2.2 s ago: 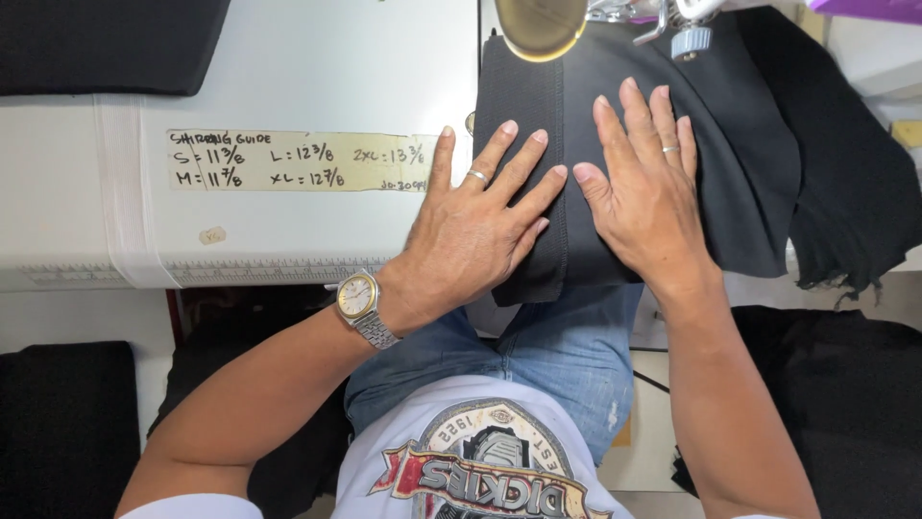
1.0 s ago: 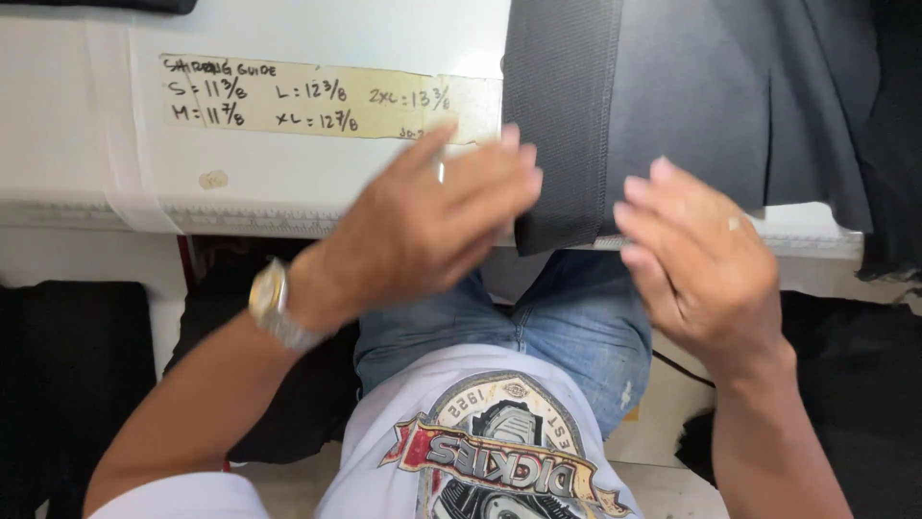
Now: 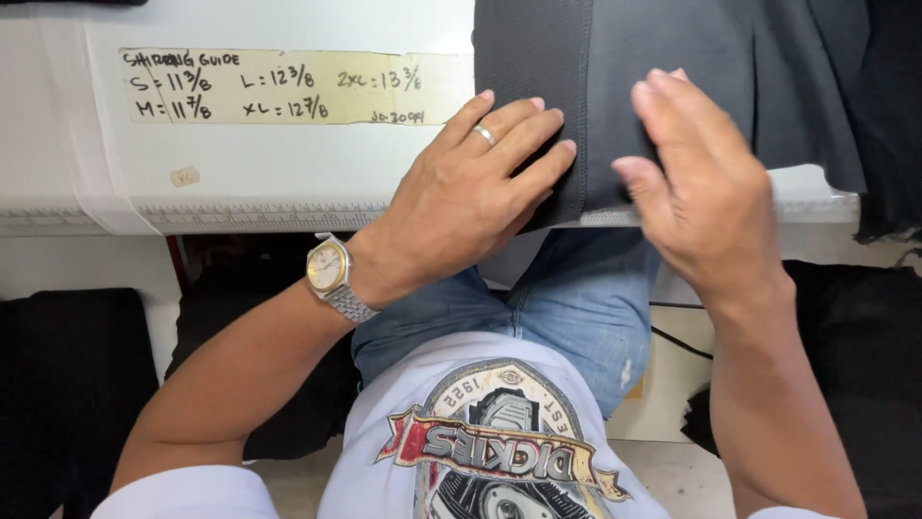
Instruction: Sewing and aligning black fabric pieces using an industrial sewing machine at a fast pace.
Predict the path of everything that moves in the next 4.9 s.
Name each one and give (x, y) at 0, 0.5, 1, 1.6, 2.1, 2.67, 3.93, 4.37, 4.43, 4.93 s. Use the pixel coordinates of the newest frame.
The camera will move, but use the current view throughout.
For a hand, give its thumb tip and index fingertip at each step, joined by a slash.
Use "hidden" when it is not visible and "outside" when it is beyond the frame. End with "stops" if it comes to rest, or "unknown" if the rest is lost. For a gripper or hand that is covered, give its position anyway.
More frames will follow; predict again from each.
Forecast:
black fabric panel with ribbed band: (648, 94) (652, 74) (647, 48) (645, 1) outside outside outside outside outside hidden
left hand: (549, 174)/(566, 150) (531, 196)/(573, 160) (533, 167)/(583, 130) (526, 85)/(582, 50) (544, 55)/(576, 38) (528, 25)/(580, 12) unknown
right hand: (627, 157)/(643, 98) (589, 168)/(598, 115) (605, 106)/(634, 41) (617, 24)/outside (638, 23)/outside outside (657, 9)/outside (654, 6)/outside (655, 5)/outside (487, 100)/(528, 16)

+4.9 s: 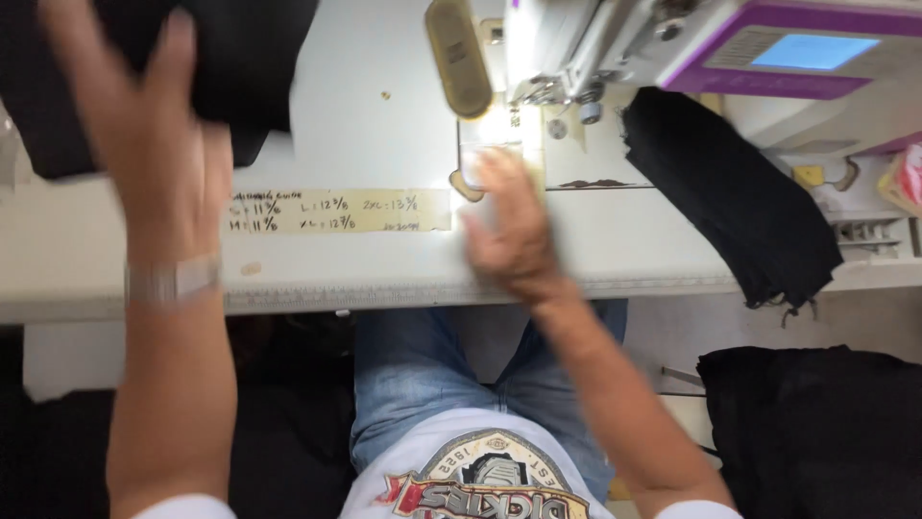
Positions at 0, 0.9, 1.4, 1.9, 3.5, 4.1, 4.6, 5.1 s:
black fabric panel with ribbed band: (194, 65) outside outside outside hidden hidden hidden hidden
black fabric panel: hidden hidden hidden hidden hidden hidden (161, 119) (495, 341)
left hand: (188, 79)/outside outside/(868, 516) outside outside unknown
right hand: (453, 217)/(473, 172) outside/(800, 512) outside outside (474, 243)/(463, 235) (470, 251)/(462, 246) (449, 262)/(443, 225) (603, 264)/(584, 261)

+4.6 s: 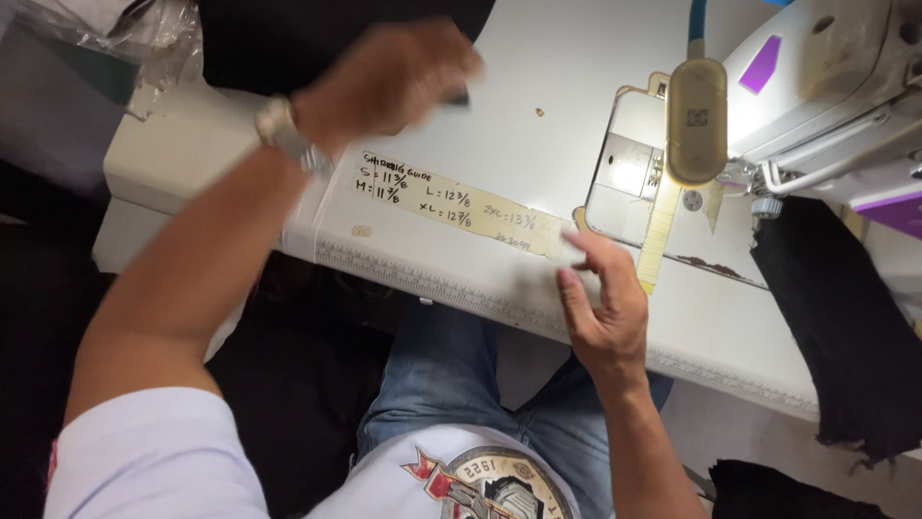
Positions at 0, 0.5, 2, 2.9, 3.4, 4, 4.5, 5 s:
black fabric panel: (346, 43) (584, 364) (502, 232) (531, 219) (525, 217) (522, 227) stops
black ribbed fabric strip: hidden hidden hidden (843, 304) (842, 302) (879, 388) (598, 346) (600, 328)
left hand: (458, 78)/(472, 75) (474, 342)/(501, 319) (597, 216)/(621, 185) (586, 300)/(608, 282) (573, 304)/(591, 287) (623, 371)/(646, 333) (607, 320)/(619, 310) unknown
right hand: (562, 272)/(570, 235) (704, 328)/(683, 318) (637, 301)/(656, 279) (792, 295)/(823, 284) (840, 289)/(821, 283) (871, 427)/(848, 441) (581, 402)/(595, 374) (611, 381)/(621, 367)

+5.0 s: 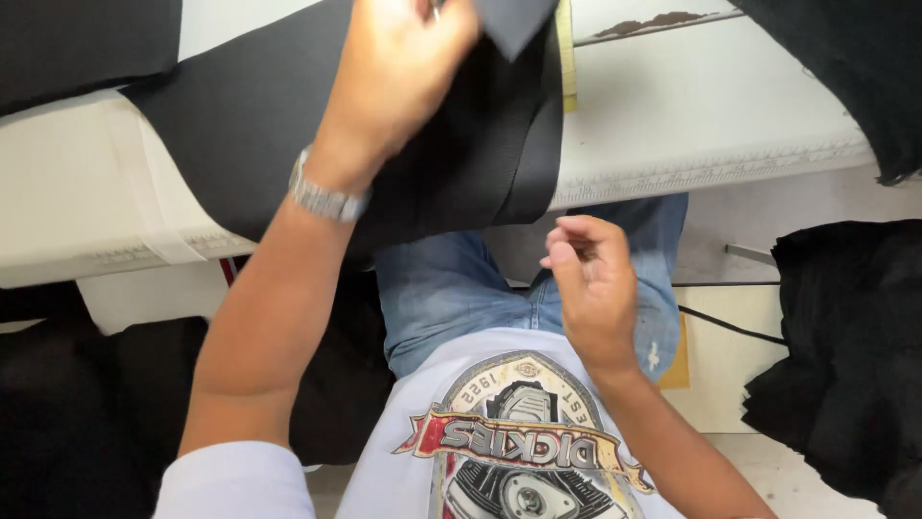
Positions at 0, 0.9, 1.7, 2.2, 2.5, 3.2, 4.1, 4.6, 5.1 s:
black fabric panel: (331, 130) (347, 143) (360, 153) (356, 149) (358, 148) (334, 131) (324, 138) (360, 151) (359, 143)
black ribbed fabric strip: (509, 191) (510, 149) (516, 149) (516, 135) (515, 135) (496, 137) (500, 142) (508, 151) (502, 137)
right hand: (558, 241)/(567, 218) (525, 258)/(545, 278) (541, 257)/(564, 284) (536, 267)/(559, 284) (533, 265)/(559, 283) (510, 255)/(503, 240) (545, 229)/(522, 236) (518, 236)/(519, 235) (514, 239)/(510, 238)

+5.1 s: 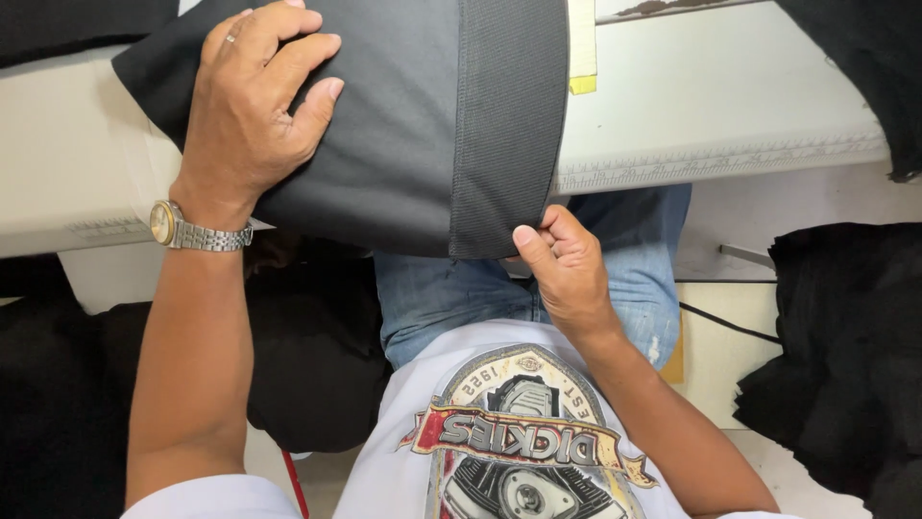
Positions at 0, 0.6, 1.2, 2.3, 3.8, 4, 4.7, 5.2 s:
black fabric panel: (360, 123) (303, 115) (293, 113) hidden (304, 88) (306, 75) (270, 31) (272, 25)
black ribbed fabric strip: (511, 123) (508, 108) (499, 105) hidden (504, 74) (501, 51) outside outside
left hand: (336, 76)/(332, 46) (459, 85)/(471, 58) (484, 54)/(503, 27) unknown
right hand: (519, 231)/(515, 229) (578, 212)/(568, 194) (527, 173)/(532, 137) (556, 87)/(552, 52) (526, 190)/(524, 154) (522, 193)/(524, 157) (511, 107)/(526, 57) (593, 55)/(580, 35)

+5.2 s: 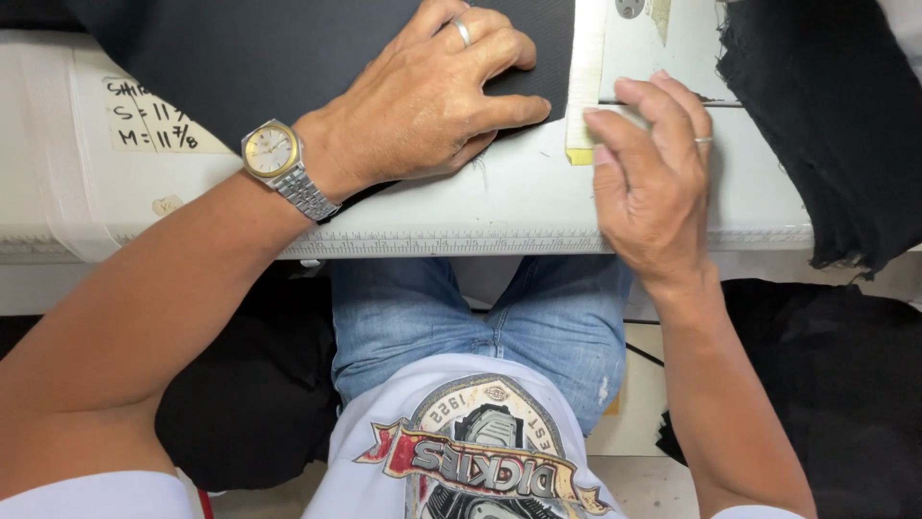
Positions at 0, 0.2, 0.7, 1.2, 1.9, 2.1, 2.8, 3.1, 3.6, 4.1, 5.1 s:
black fabric panel: (295, 58) (302, 54) (295, 19) outside outside outside (413, 218) (615, 154) (655, 154) (645, 146) (643, 120)
black ribbed fabric strip: (533, 65) (540, 56) (537, 30) outside outside outside (348, 66) (471, 141) (496, 159) (494, 155) (490, 135)
left hand: (507, 101)/(539, 108) (506, 94)/(537, 101) (496, 73)/(543, 74) outside unknown
right hand: (604, 139)/(593, 118) (574, 134)/(555, 115) (585, 115)/(557, 82) (569, 58)/(570, 11) (480, 305)/(462, 289) (444, 279)/(425, 260) (534, 256)/(531, 276) (755, 218)/(752, 189) (580, 178)/(605, 109) outside outside

